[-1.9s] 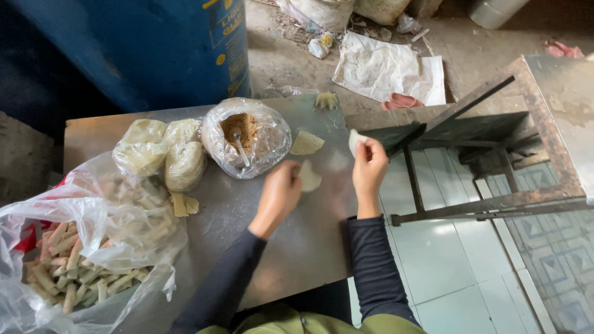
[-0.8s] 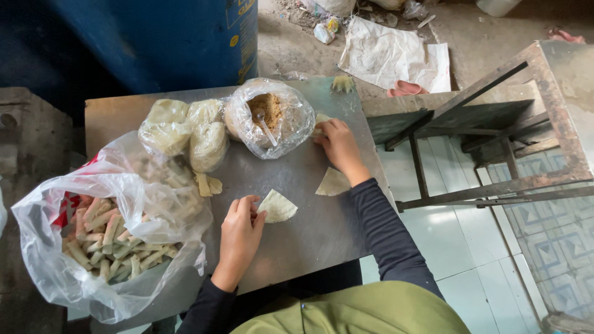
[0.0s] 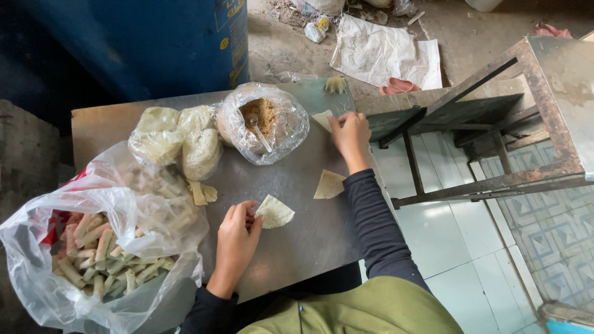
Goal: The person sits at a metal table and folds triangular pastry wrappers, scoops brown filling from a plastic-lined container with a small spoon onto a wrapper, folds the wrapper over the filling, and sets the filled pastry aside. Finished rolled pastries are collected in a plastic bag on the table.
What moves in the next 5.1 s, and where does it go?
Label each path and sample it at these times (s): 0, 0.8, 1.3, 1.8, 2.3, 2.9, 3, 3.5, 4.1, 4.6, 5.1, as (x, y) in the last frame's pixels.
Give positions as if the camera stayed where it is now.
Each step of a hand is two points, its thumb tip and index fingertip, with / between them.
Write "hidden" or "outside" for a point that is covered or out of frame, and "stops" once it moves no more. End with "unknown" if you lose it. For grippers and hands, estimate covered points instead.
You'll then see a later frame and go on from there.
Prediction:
triangular pastry wrapper: (323, 120) (343, 101) (296, 171) stops
small clear plastic spoon: (262, 137) (262, 137) (262, 137) (262, 107) (261, 116) (263, 112) (263, 115) (270, 115) (288, 207) (288, 216) (294, 126)
left hand: (261, 217)/(255, 204) (261, 217)/(254, 204) (259, 216)/(252, 204) (259, 215)/(253, 204) (258, 215)/(252, 204) (258, 216)/(251, 203) (258, 216)/(251, 203) (258, 216)/(249, 203) (258, 216)/(250, 203) (270, 222)/(255, 204) (271, 227)/(257, 204)
right hand: (332, 116)/(342, 117) (346, 91)/(345, 89) (289, 161)/(298, 148) (272, 111)/(267, 103) (270, 113)/(268, 111) (282, 104)/(274, 106) (277, 109)/(271, 110) (300, 110)/(290, 110) (310, 204)/(303, 202) (313, 225)/(305, 222) (326, 136)/(317, 128)

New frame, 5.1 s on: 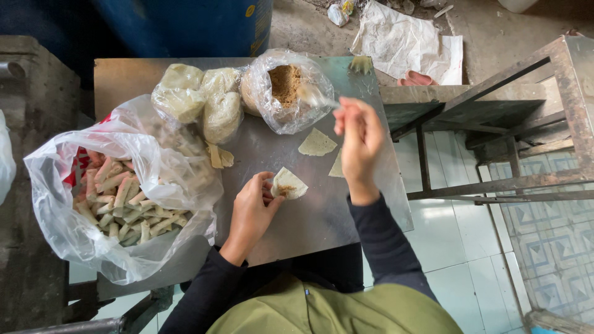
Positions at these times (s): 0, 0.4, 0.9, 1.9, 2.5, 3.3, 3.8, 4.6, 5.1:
triangular pastry wrapper: (289, 186) (283, 182) (281, 182) (286, 183) (289, 184) (285, 183) (283, 181) (284, 176) (283, 171)
small clear plastic spoon: (318, 98) (303, 96) stops
left hand: (282, 199)/(271, 175) (273, 189)/(268, 176) (273, 190)/(269, 176) (273, 188)/(271, 178) (282, 192)/(280, 188) (279, 198)/(280, 191) (281, 186)/(276, 180) (281, 181)/(279, 178) (281, 174)/(273, 171)
right hand: (352, 110)/(343, 101) (289, 197)/(283, 186) (286, 193)/(283, 187) (296, 189)/(299, 185) (303, 189)/(306, 187) (292, 204)/(288, 191) (287, 180)/(290, 176) (288, 178)/(291, 175) (286, 172)/(290, 168)

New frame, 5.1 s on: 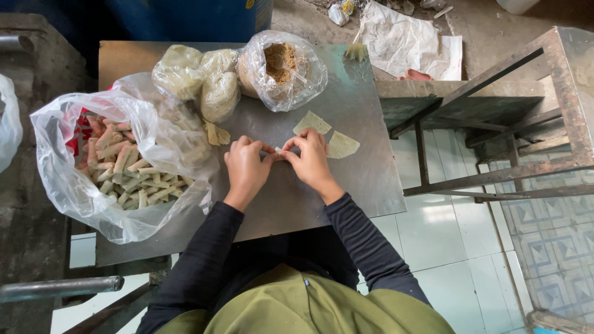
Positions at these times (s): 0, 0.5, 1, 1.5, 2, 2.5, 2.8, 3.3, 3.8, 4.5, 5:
triangular pastry wrapper: (278, 153) (278, 151) (278, 145) (100, 143) hidden hidden hidden hidden hidden hidden hidden
triangular pastry wrapper: (312, 122) (312, 122) (306, 124) (300, 123) (280, 155) (287, 155) (284, 158) (280, 162) stops
small clear plastic spoon: (297, 76) (297, 76) (297, 76) (297, 76) (297, 76) (281, 65) (285, 68) (295, 134) (286, 165) (309, 145) (293, 75)
left hand: (277, 156)/(269, 153) (269, 147)/(263, 142) (277, 150)/(275, 141) (109, 150)/(97, 147) (264, 165)/(251, 155) (276, 158)/(267, 152) (271, 159)/(262, 149) (263, 165)/(256, 153) (262, 167)/(254, 154) (257, 167)/(258, 157) (271, 167)/(266, 158)
right hand: (282, 154)/(285, 151) (284, 147)/(291, 140) (299, 141)/(304, 130) (297, 129)/(299, 128) (294, 116)/(306, 104) (289, 63)/(286, 61) (308, 62)/(300, 62) (330, 128)/(321, 129) (306, 164)/(300, 162) (335, 153)/(328, 148) (298, 136)/(302, 125)

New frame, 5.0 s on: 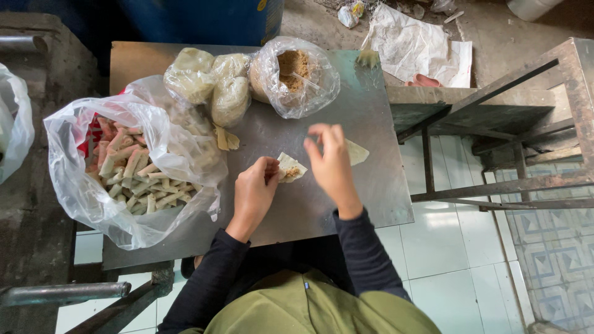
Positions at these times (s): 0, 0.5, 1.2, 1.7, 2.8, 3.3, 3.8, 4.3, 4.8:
triangular pastry wrapper: (356, 153) (356, 153) (356, 153) (356, 153) (356, 153) (356, 153) (346, 154) (294, 159) (299, 158)
triangular pastry wrapper: (290, 169) (289, 168) (285, 164) (284, 166) (282, 157) (282, 152) (284, 141) (111, 153) hidden
small clear plastic spoon: (304, 80) (304, 80) (304, 80) (304, 80) (304, 80) (304, 80) (304, 80) (304, 80) (295, 68)
left hand: (280, 173)/(274, 163) (282, 172)/(277, 164) (278, 176)/(279, 174) (281, 168)/(277, 161) (279, 160)/(273, 157) (274, 148)/(267, 142) (282, 143)/(279, 138) (112, 179)/(111, 175) (271, 173)/(263, 165)
right hand: (307, 143)/(312, 131) (301, 172)/(305, 169) (294, 182)/(287, 172) (287, 163)/(289, 157) (287, 158)/(291, 154) (287, 147)/(291, 145) (337, 162)/(345, 157) (299, 140)/(305, 130) (305, 68)/(303, 64)

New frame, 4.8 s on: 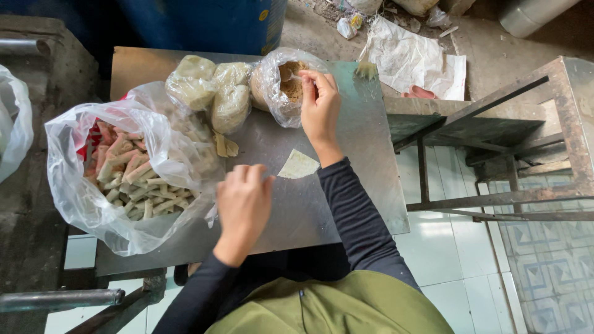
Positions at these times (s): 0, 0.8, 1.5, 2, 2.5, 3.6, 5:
triangular pastry wrapper: (298, 165) (293, 172) (289, 173) (287, 177) (286, 178) (289, 176) (282, 172)
small clear plastic spoon: (295, 77) (297, 81) (303, 81) (297, 173) (293, 180) (291, 88) (291, 88)
left hand: (269, 180)/(261, 172) (277, 176)/(272, 170) (272, 175)/(269, 173) (270, 184)/(267, 178) (270, 183)/(268, 174) (281, 186)/(279, 185) (277, 180)/(273, 180)
right hand: (306, 77)/(303, 74) (316, 82)/(310, 80) (341, 86)/(328, 86) (328, 168)/(318, 170) (322, 182)/(314, 181) (305, 180)/(312, 174) (287, 179)/(291, 174)

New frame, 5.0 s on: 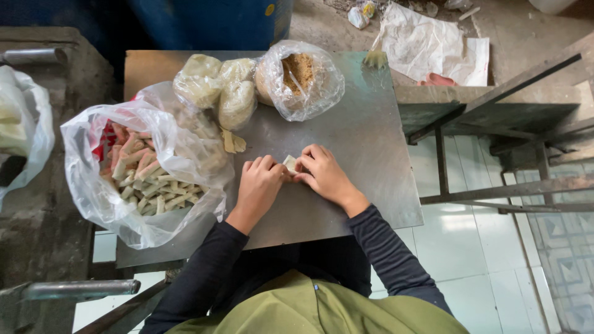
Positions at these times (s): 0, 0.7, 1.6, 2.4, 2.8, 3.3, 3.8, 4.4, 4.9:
triangular pastry wrapper: (291, 166) (290, 161) (292, 151) hidden hidden hidden hidden hidden hidden
large plastic bag of rolled pastries: (148, 166) (148, 166) (148, 166) (145, 161) (140, 135) (133, 176) stops
small plastic bag of pastry wrappers: (238, 105) (238, 105) (238, 105) (238, 105) (238, 105) (238, 105) (237, 94) (225, 98) (231, 117)
left hand: (286, 175)/(282, 175) (285, 165)/(281, 162) (291, 154)/(284, 147) (127, 191)/(68, 188) (62, 155)/(64, 150) (94, 186)/(70, 180) (196, 163)/(184, 149) (215, 87)/(207, 88) (259, 145)/(218, 101)
right hand: (297, 174)/(300, 168) (295, 163)/(299, 160) (308, 139)/(313, 138) (208, 188)/(222, 164) (218, 105)/(215, 118) (252, 107)/(230, 92) (191, 98)/(191, 96) (245, 69)/(248, 50) (255, 106)/(249, 99)

